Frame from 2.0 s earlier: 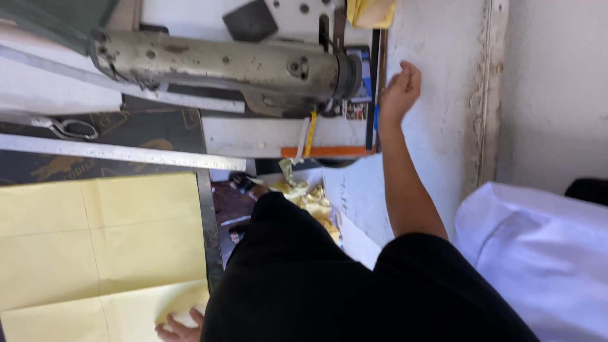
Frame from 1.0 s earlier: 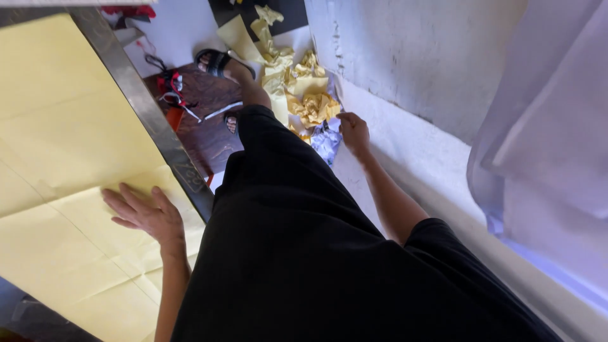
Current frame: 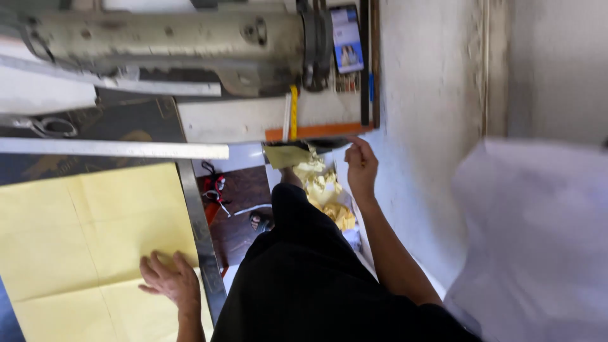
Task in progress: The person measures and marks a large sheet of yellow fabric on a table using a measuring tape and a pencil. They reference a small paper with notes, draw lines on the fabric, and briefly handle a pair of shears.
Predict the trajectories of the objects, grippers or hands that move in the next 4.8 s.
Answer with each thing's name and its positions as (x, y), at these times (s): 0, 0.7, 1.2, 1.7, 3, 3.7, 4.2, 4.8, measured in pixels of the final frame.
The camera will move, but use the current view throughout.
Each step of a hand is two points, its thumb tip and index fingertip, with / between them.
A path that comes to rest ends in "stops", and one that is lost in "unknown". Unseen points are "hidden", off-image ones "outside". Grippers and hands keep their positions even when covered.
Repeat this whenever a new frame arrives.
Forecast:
orange pencil: hidden hidden (375, 134) hidden (378, 310) (378, 313) (354, 304) hidden
left hand: (175, 254)/(155, 252) (178, 243)/(152, 245) (183, 253)/(158, 250) (194, 315)/(172, 306) (224, 335)/(201, 333) (235, 337)/(211, 333) (235, 336)/(209, 331) (250, 339)/(229, 331)
right hand: (355, 147)/(347, 140) (356, 52)/(351, 42) (358, 119)/(355, 113) (421, 295)/(416, 287) (377, 313)/(369, 309) (371, 314)/(368, 309) (349, 308)/(346, 303) (349, 300)/(347, 297)

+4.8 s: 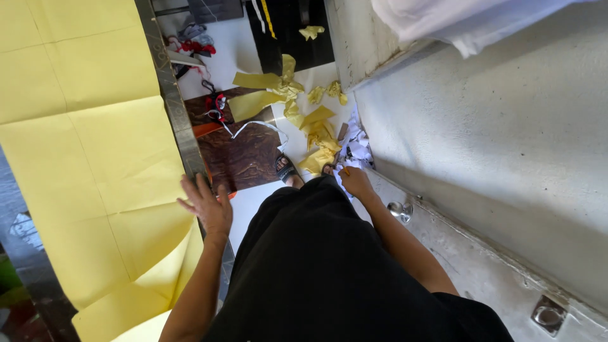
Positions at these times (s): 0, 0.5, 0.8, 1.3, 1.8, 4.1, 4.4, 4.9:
crumpled paper with notes: hidden hidden hidden hidden hidden outside outside (131, 120)
orange pencil: hidden hidden hidden (341, 184) (360, 194) hidden hidden (110, 26)
left hand: (222, 188)/(198, 174) (271, 212)/(265, 209) (265, 215)/(258, 210) (269, 203)/(266, 199) (290, 199)/(282, 198) (258, 135)/(252, 144) (149, 8)/(162, 19) (116, 132)/(115, 128)
right hand: (342, 173)/(340, 174) (354, 185)/(352, 189) (352, 189)/(351, 187) (346, 189)/(343, 192) (357, 197)/(360, 201) outside outside (102, 49)/(99, 49)

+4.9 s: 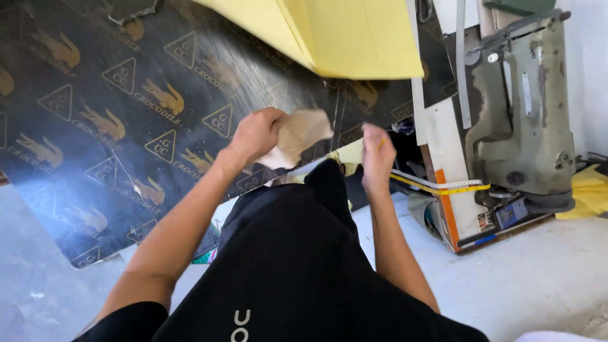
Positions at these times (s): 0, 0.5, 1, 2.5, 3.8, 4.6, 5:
large yellow pattern sheet: (318, 24) outside outside (201, 56) (205, 106) (199, 118) (199, 118)
crumpled paper with notes: (297, 135) (265, 134) outside (159, 160) (225, 107) (201, 80) (197, 75)
orange pencil: (382, 143) hidden hidden hidden (321, 125) (335, 100) (243, 75)
left hand: (284, 124)/(286, 116) (236, 136)/(244, 129) outside (143, 159)/(137, 161) (207, 105)/(207, 92) (207, 104)/(184, 78) (198, 96)/(188, 75)
right hand: (362, 131)/(361, 126) (295, 32)/(306, 8) (314, 52)/(322, 31) (314, 110)/(311, 90) (317, 132)/(316, 118) (332, 106)/(336, 93) (241, 82)/(237, 65)

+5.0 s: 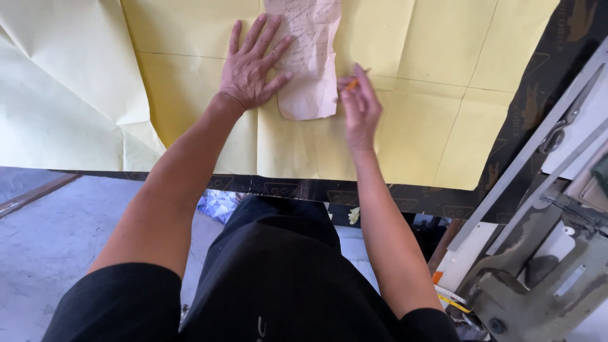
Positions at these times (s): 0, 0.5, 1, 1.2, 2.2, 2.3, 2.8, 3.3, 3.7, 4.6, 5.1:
orange pencil: (354, 84) (455, 101) (424, 78) (425, 78) (421, 80) (422, 80) (422, 80) (425, 81) (429, 84) (436, 81) (437, 82)
left hand: (291, 73)/(292, 34) (307, 72)/(293, 18) (303, 73)/(279, 16) (304, 73)/(282, 17) (306, 69)/(284, 12) (306, 69)/(284, 12) (303, 71)/(279, 14) (305, 70)/(282, 14) stops
right hand: (349, 90)/(356, 67) (456, 95)/(450, 86) (421, 72)/(421, 62) (419, 73)/(421, 63) (415, 73)/(408, 69) (416, 71)/(409, 68) (415, 74)/(408, 70) (420, 76)/(412, 72) (422, 75)/(414, 72) (429, 75)/(421, 71) (431, 75)/(424, 71)

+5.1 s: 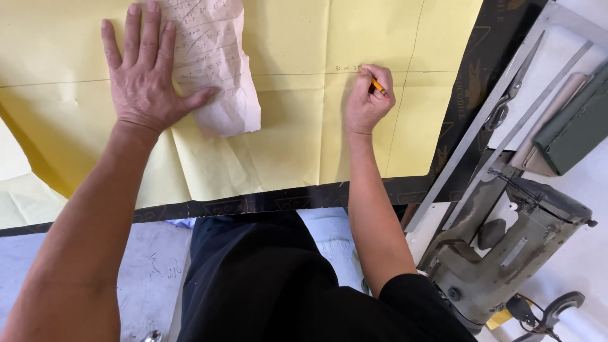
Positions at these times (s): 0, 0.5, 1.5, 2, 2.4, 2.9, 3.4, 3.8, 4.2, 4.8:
orange pencil: (375, 84) (379, 85) (384, 85) (386, 87) (395, 86) (396, 85) (404, 82) (404, 85) (407, 84) (378, 97)
right hand: (367, 75)/(360, 72) (370, 77)/(361, 72) (376, 77)/(369, 71) (379, 77)/(371, 72) (387, 77)/(380, 72) (389, 75)/(381, 70) (397, 74)/(390, 68) (397, 75)/(390, 69) (401, 78)/(394, 71) (367, 87)/(367, 84)

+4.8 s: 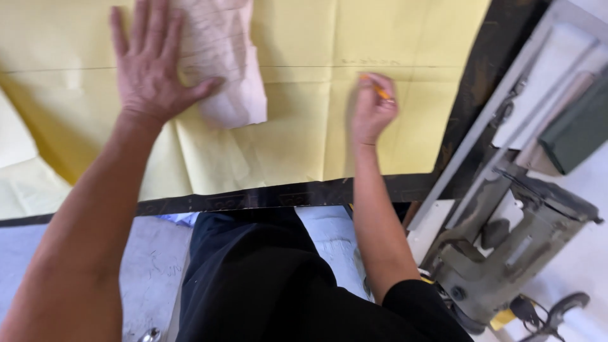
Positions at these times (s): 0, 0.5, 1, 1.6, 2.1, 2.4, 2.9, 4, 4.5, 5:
orange pencil: (379, 90) (372, 89) (375, 89) (378, 59) (377, 63) (383, 63) (383, 64) (394, 64) (287, 99) (282, 57)
right hand: (368, 80)/(368, 76) (362, 79)/(358, 77) (367, 79)/(363, 76) (367, 50)/(362, 47) (369, 54)/(363, 52) (372, 53)/(367, 50) (375, 54)/(369, 51) (391, 54)/(388, 50) (270, 90)/(266, 83) (268, 46)/(260, 42)

